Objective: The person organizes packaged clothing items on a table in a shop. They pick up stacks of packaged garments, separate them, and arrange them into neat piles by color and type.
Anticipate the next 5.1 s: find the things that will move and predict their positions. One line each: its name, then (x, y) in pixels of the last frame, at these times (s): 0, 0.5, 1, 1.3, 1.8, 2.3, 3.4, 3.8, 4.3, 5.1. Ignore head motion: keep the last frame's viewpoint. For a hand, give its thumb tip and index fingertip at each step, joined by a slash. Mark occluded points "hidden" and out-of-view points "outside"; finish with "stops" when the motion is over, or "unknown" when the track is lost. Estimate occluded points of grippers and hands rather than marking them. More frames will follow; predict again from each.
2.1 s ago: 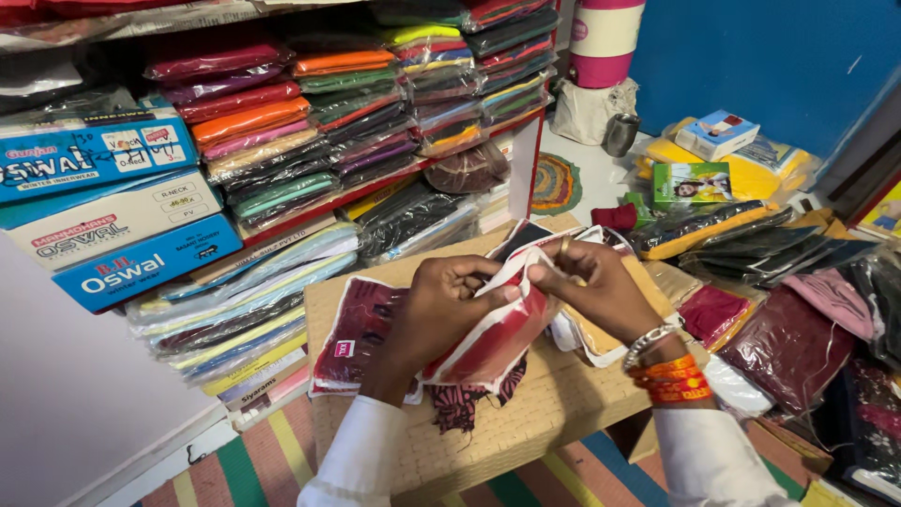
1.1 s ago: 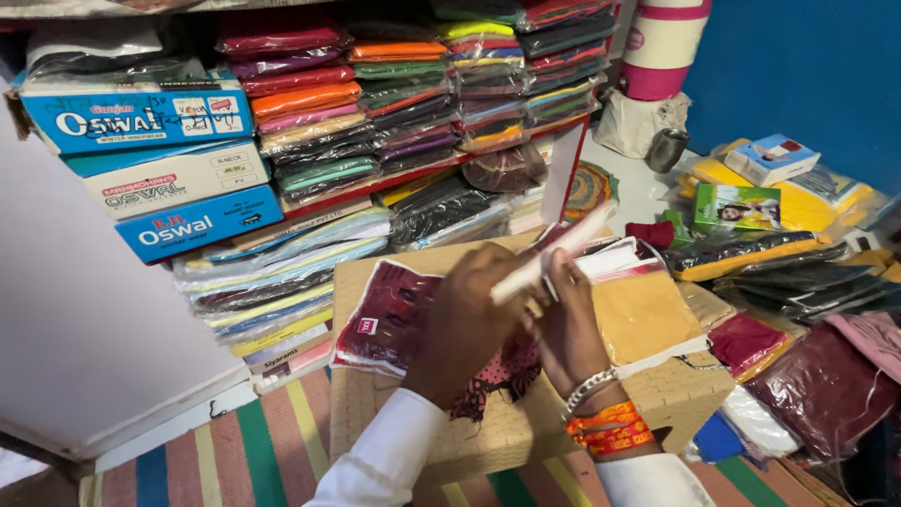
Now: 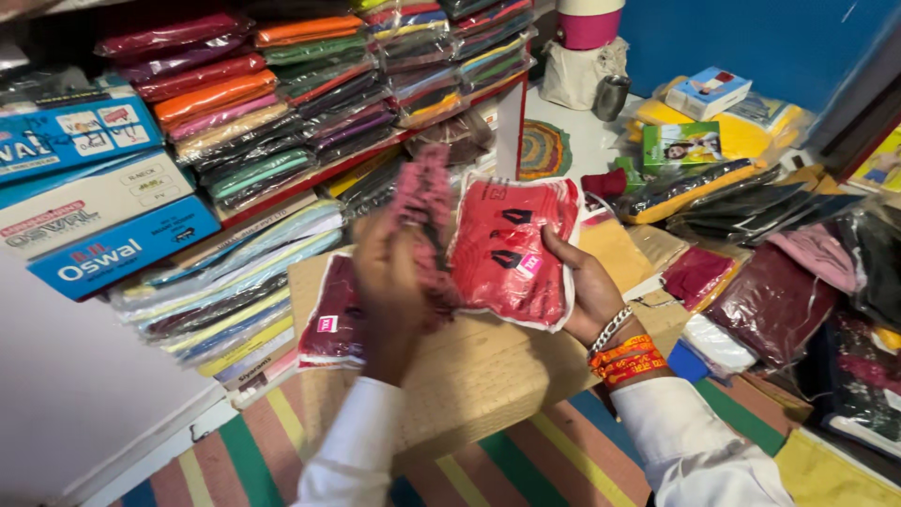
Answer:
red garment packet: (512, 251) (471, 269) (444, 273) (460, 279) (483, 318) (464, 278) (485, 231) (483, 236) (485, 241) (469, 277)
pink and black patterned cloth: (425, 225) (428, 213) (389, 224) (411, 223) (450, 230) (443, 205) (319, 269) (435, 235) (429, 230) (360, 269)
left hand: (409, 220)/(416, 211) (445, 229)/(430, 194) (401, 251)/(405, 242) (428, 230)/(414, 208) (471, 237)/(453, 212) (473, 239)/(468, 197) (307, 192)/(318, 180) (447, 247)/(419, 196) (434, 246)/(423, 207) (350, 220)/(366, 221)
right hand: (546, 226)/(510, 223) (490, 255)/(461, 248) (469, 268)/(442, 263) (476, 267)/(442, 258) (486, 279)/(458, 266) (495, 251)/(460, 248) (502, 239)/(480, 223) (478, 249)/(454, 236) (496, 252)/(467, 243) (502, 270)/(488, 247)

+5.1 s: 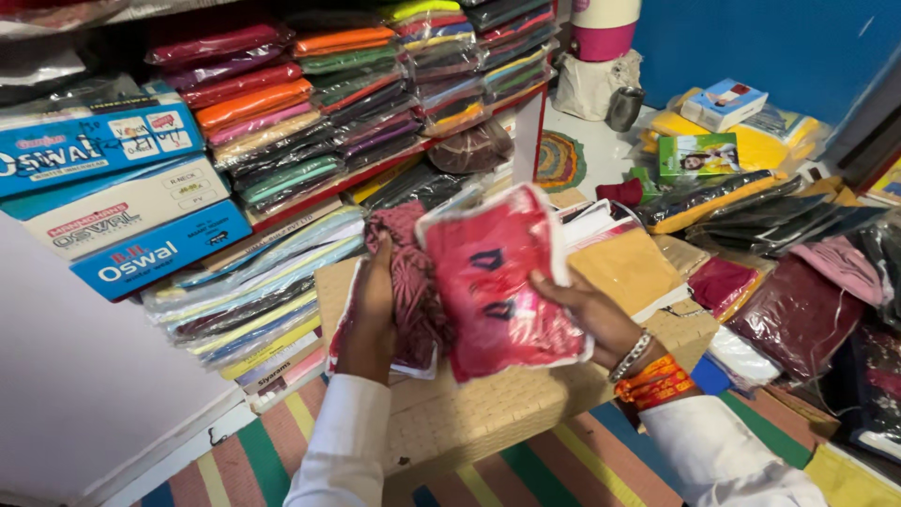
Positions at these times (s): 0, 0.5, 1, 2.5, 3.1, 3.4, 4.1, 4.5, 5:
red garment packet: (503, 284) (525, 250) (526, 287) (520, 310) (508, 290) (510, 258) (595, 221) (606, 208) (465, 271)
pink and black patterned cloth: (408, 275) (521, 279) (440, 248) (467, 286) (481, 219) (574, 255) (499, 245) (527, 331) (484, 359)
left hand: (390, 227)/(402, 227) (494, 292)/(512, 255) (477, 252)/(478, 250) (467, 238)/(468, 222) (480, 244)/(465, 188) (575, 299)/(551, 248) (522, 282)/(500, 228) (534, 304)/(526, 266) (440, 290)/(435, 262)
right hand: (538, 278)/(521, 255) (621, 225)/(537, 227) (588, 249)/(549, 242) (574, 280)/(531, 269) (533, 262)/(505, 258) (568, 251)/(532, 243) (646, 213)/(601, 202) (663, 205)/(630, 191) (520, 243)/(480, 268)

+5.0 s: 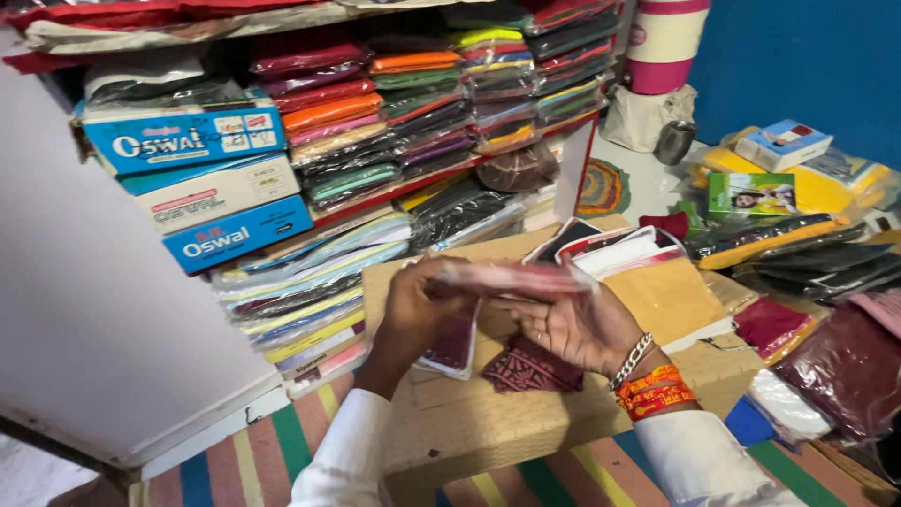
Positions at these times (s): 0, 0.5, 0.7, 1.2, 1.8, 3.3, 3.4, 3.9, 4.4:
red garment packet: (510, 280) (446, 295) (445, 288) (433, 282) (435, 309) (438, 309) (439, 310) (441, 306) (440, 313)
maroon garment packet: (450, 338) (450, 338) (450, 338) hidden hidden hidden hidden (408, 340) hidden
left hand: (485, 295)/(483, 268) (434, 271)/(445, 267) (433, 292)/(355, 207) (407, 265)/(403, 259) (412, 281)/(405, 275) (419, 293)/(414, 284) (417, 294)/(407, 292) (421, 279)/(413, 290) (415, 272)/(394, 262)
right hand: (564, 260)/(523, 280) (474, 302)/(470, 286) (475, 299)/(472, 281) (515, 253)/(529, 226) (448, 331)/(460, 296) (440, 318)/(459, 323) (450, 312)/(461, 311) (459, 298)/(453, 298) (447, 310)/(467, 299)

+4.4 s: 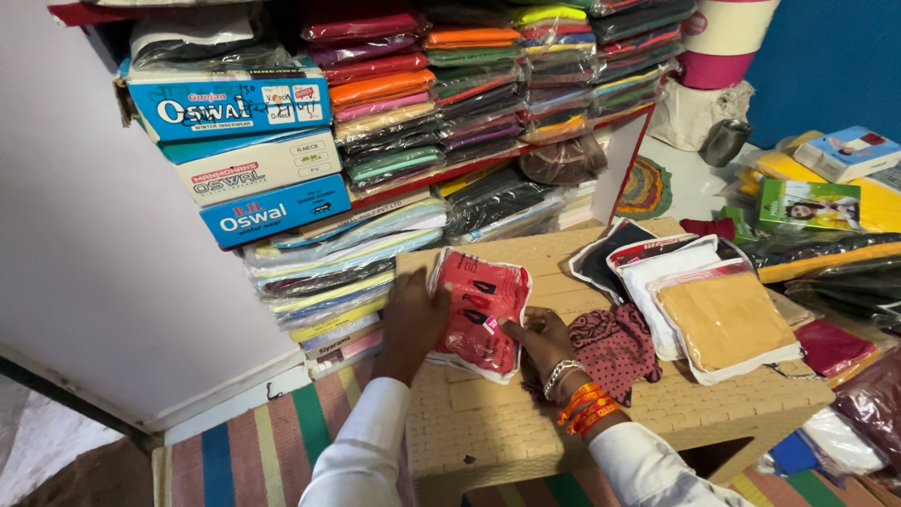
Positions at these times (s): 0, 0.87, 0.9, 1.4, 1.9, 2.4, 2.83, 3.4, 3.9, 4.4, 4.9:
pink and black patterned cloth: (608, 349) (608, 349) (608, 349) (608, 349) (642, 365) (673, 287) (636, 327) (690, 252) (658, 252) (591, 235) (636, 236)
tan-yellow garment packet: (724, 318) (724, 318) (724, 318) (734, 318) (727, 280) (714, 307) (684, 334) (643, 333) (639, 317) (627, 318) (616, 338)
left hand: (461, 267)/(438, 253) (588, 273)/(561, 225) (603, 271)/(574, 224) (776, 327)/(735, 281) (673, 328)/(666, 306) (661, 233)/(659, 220) (659, 295)/(649, 269) (709, 286)/(678, 228) (681, 266)/(651, 210) (611, 236)/(591, 188) (638, 260)/(623, 214)
right hand: (490, 308)/(508, 298) (547, 277)/(563, 251) (556, 276)/(571, 247) (681, 340)/(726, 289) (760, 312)/(773, 299) (857, 276)/(808, 262) (805, 280)/(732, 272) (729, 289)/(671, 269) (732, 274)/(668, 256) (728, 285)/(654, 269) (720, 278)/(650, 263)

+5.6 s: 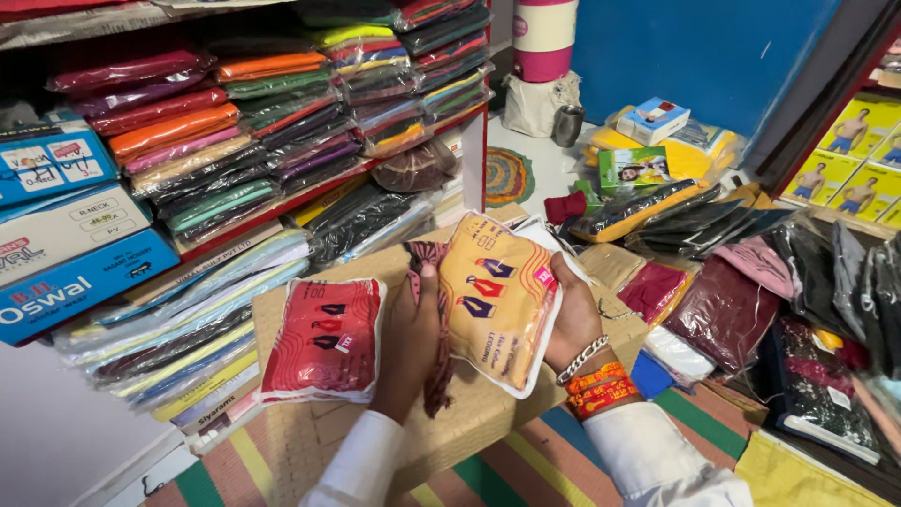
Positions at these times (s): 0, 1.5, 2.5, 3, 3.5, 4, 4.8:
pink and black patterned cloth: (432, 303) (475, 283) (503, 246) (456, 254) (440, 230) (482, 324) (466, 295)
tan-yellow garment packet: (496, 300) (506, 236) (450, 289) (492, 284) (607, 234) (538, 254) (383, 295)
left hand: (437, 267)/(440, 273) (514, 272)/(516, 259) (527, 308)/(521, 253) (489, 301)/(465, 238) (476, 250)/(438, 201) (486, 299)/(457, 217) (366, 272)/(375, 262)
right hand: (552, 248)/(509, 245) (541, 254)/(512, 253) (505, 285)/(479, 260) (520, 254)/(471, 254) (655, 213)/(615, 203) (596, 229)/(558, 225) (418, 282)/(396, 278)

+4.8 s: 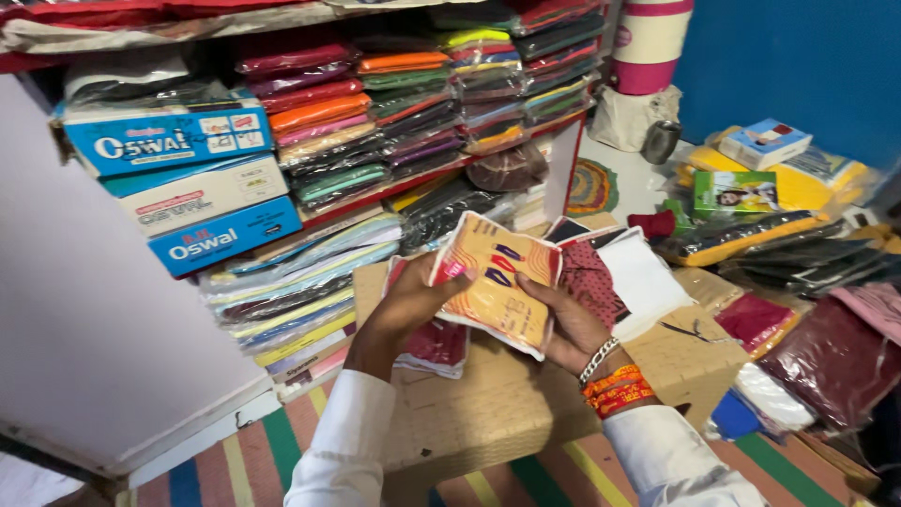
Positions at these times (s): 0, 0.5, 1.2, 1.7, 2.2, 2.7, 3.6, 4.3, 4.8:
pink and black patterned cloth: (587, 282) (587, 282) (587, 282) (587, 282) (587, 282) (587, 282) (579, 291) (538, 263) (551, 259)
tan-yellow garment packet: (497, 282) (422, 278) (438, 287) (423, 302) stops
left hand: (481, 259)/(485, 252) (399, 270)/(399, 250) (410, 225)/(375, 183) (417, 279)/(396, 242) (435, 275)/(395, 232) (437, 296)/(403, 253) (582, 284)/(565, 252) (508, 230)/(541, 220) (553, 225)/(559, 208)
right hand: (522, 276)/(498, 270) (453, 298)/(474, 253) (474, 281)/(482, 266) (428, 313)/(434, 301) (447, 288)/(452, 277) (434, 283)/(473, 284) (587, 274)/(605, 247) (595, 326)/(617, 280) (728, 220)/(712, 243)

